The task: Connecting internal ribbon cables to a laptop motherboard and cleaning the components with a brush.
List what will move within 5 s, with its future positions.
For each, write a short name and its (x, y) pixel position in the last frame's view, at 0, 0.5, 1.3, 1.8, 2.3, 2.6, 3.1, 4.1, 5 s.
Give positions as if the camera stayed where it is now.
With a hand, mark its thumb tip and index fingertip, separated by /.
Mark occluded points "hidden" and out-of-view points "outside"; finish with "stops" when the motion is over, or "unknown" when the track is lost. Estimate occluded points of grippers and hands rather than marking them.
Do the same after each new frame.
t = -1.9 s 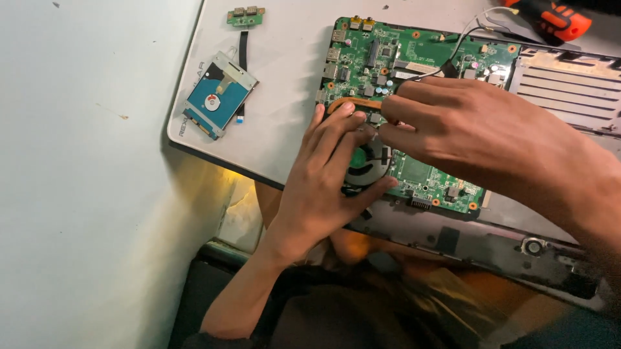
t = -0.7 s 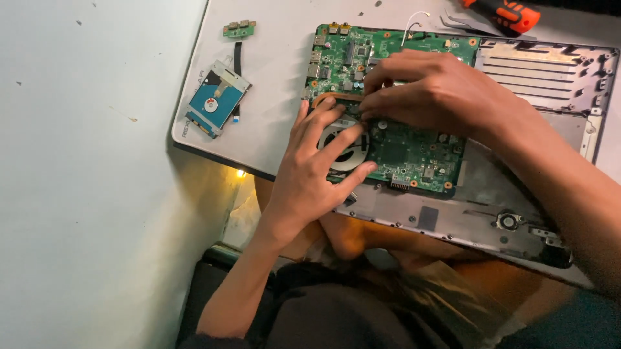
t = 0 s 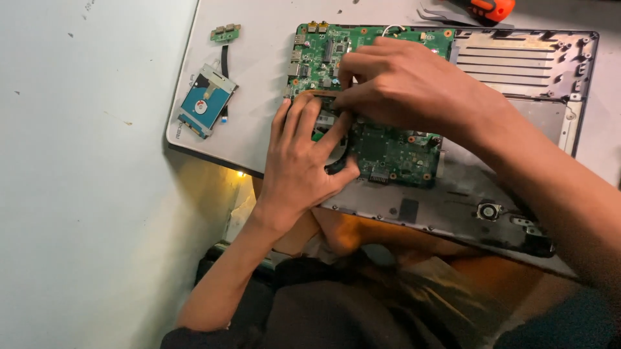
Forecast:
open laptop chassis with green motherboard: (432, 131) (434, 129) (438, 137) (391, 153) (391, 154) (391, 155) (388, 149) (372, 151) (370, 159)
black and white antenna wires: (387, 31) (381, 26) (406, 16) hidden hidden hidden hidden hidden hidden
left hand: (354, 154)/(349, 112) (352, 152)/(346, 115) (333, 148)/(326, 111) (325, 131)/(324, 100) (333, 118)/(325, 109) (335, 122)/(326, 104) (337, 122)/(326, 97) (336, 93)/(351, 57) (345, 97)/(348, 51)
right hand: (355, 101)/(346, 105) (360, 105)/(352, 106) (357, 95)/(354, 94) (352, 87)/(359, 89) (345, 86)/(356, 86) (348, 85)/(354, 85) (364, 83)/(368, 75) (395, 82)/(395, 73) (363, 58)/(365, 61)

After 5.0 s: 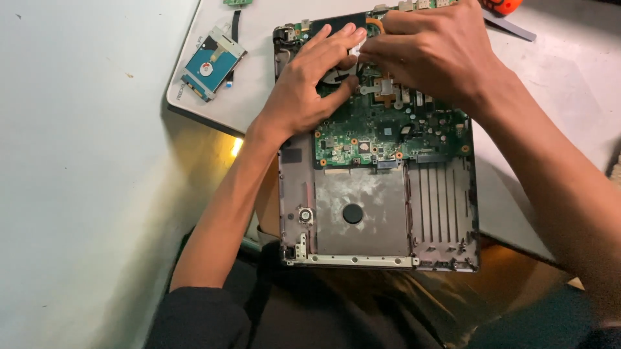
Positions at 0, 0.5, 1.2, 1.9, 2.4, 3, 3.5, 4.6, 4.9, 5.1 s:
left hand: (356, 82)/(365, 35) (358, 79)/(367, 50) (357, 80)/(360, 65) (356, 83)/(361, 64) (356, 79)/(364, 67) (347, 76)/(363, 34) (362, 80)/(376, 49) (367, 62)/(366, 33) (371, 46)/(380, 36) (370, 49)/(372, 45)
right hand: (375, 48)/(377, 51) (387, 55)/(369, 48) (395, 67)/(385, 60) (393, 66)/(395, 60) (393, 45)/(386, 36) (394, 26)/(390, 21) (388, 8)/(393, 6) (406, 26)/(404, 11) (395, 56)/(400, 59) (391, 57)/(408, 67)

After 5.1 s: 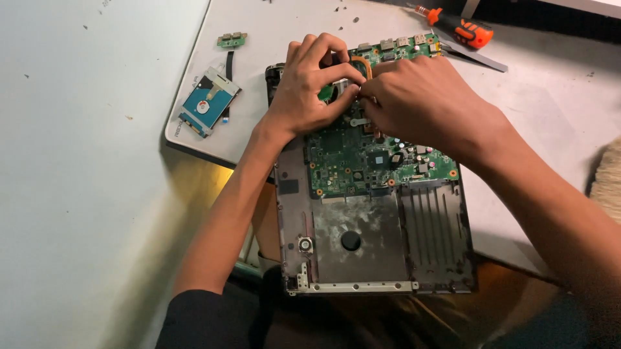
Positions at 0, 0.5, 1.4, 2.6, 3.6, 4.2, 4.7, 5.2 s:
open laptop chassis with green motherboard: (369, 172) (369, 172) (369, 172) (369, 172) (369, 172) (370, 165) (360, 147) (360, 161)
black and white antenna wires: hidden (384, 97) (378, 100) (371, 85) hidden hidden (372, 86) (393, 82)
left hand: (356, 89)/(358, 86) (365, 86)/(357, 78) (362, 94)/(363, 81) (357, 92)/(355, 86) (390, 109)/(370, 66) (356, 56)/(360, 28) (358, 38)/(352, 43) (393, 45)/(384, 49)
right hand: (376, 97)/(393, 105) (413, 58)/(416, 52) (395, 75)/(415, 64) (405, 83)/(415, 73) (414, 83)/(424, 75) (381, 98)/(372, 77) (470, 21)/(480, 18) (503, 92)/(510, 83)

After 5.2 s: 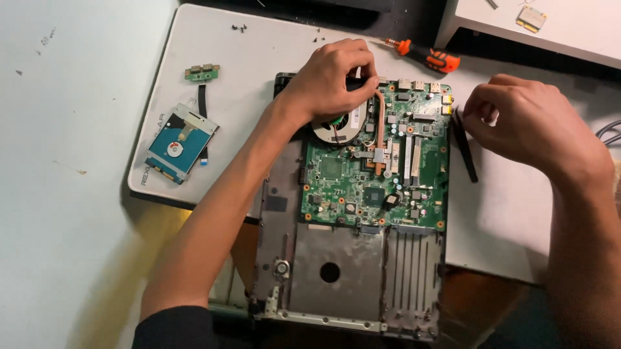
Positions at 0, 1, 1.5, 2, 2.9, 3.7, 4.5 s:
open laptop chassis with green motherboard: (354, 202) (355, 202) (358, 200) (360, 202) (370, 204) (369, 204) (363, 202)
black curved tweezers: (465, 147) (501, 103) (423, 77) (405, 81) (320, 100) (327, 96) (430, 65)
black and white antenna wires: (375, 114) (384, 114) (381, 111) (389, 112) (391, 105) (390, 107) (399, 100)
left hand: (373, 78)/(365, 82) (386, 73)/(381, 77) (387, 72)/(382, 77) (389, 74)/(383, 79) (386, 80)/(382, 85) (382, 83)/(385, 90) (390, 93)/(387, 91)
right hand: (472, 122)/(477, 113) (475, 132)/(486, 119) (451, 104)/(437, 91) (444, 103)/(430, 91) (419, 131)/(411, 109) (415, 135)/(409, 114) (459, 82)/(450, 75)

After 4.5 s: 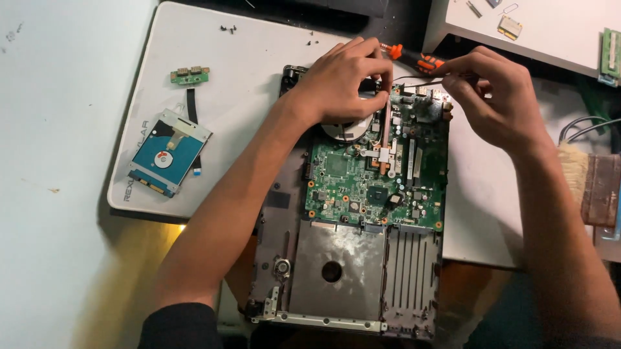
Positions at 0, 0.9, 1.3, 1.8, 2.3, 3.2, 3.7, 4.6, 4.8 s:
black curved tweezers: (441, 80) (436, 111) (455, 102) (442, 116) (416, 121) (453, 120) (455, 121) (448, 123) (446, 121)
black and white antenna wires: (390, 100) (398, 111) (408, 111) (406, 110) (409, 107) (418, 121) stops
left hand: (381, 93)/(378, 91) (378, 111)/(375, 106) (381, 120)/(379, 111) (380, 121)/(376, 113) (385, 118)/(384, 113) (385, 102)/(386, 101) (376, 106)/(381, 107) (378, 105)/(383, 107) (381, 108)/(384, 108)
right hand: (449, 82)/(440, 75) (437, 115)/(430, 107) (453, 100)/(449, 98) (431, 123)/(430, 120) (411, 138)/(411, 131) (446, 119)/(447, 121) (446, 117)/(448, 127) (449, 110)/(449, 126) (450, 105)/(448, 122)

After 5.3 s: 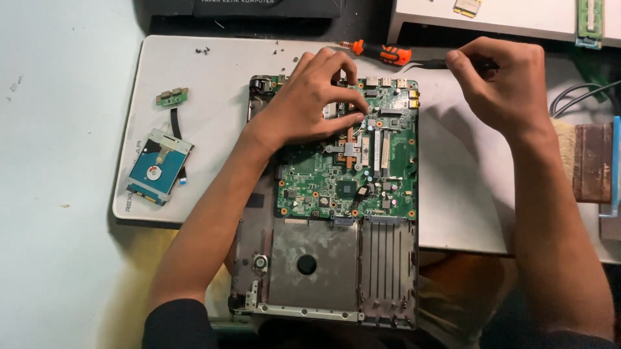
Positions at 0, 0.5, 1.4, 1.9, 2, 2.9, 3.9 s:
black curved tweezers: (437, 64) (448, 68) (432, 90) (443, 90) stops
black and white antenna wires: (365, 116) (370, 82) (373, 85) (375, 83) (382, 85) stops
small wireless card: (467, 7) (467, 7) (467, 7) (467, 7) (467, 7) (467, 7) outside
left hand: (359, 116)/(356, 112) (365, 73)/(359, 75) (347, 91)/(351, 86) (354, 75)/(349, 74) (344, 68)/(340, 67) (358, 59)/(352, 63) (353, 55)/(346, 52)
right hand: (454, 56)/(455, 55) (464, 55)/(472, 56) (411, 77)/(415, 78) (405, 81)/(408, 73) (409, 76)/(410, 72) outside/(305, 333) (463, 13)/outside

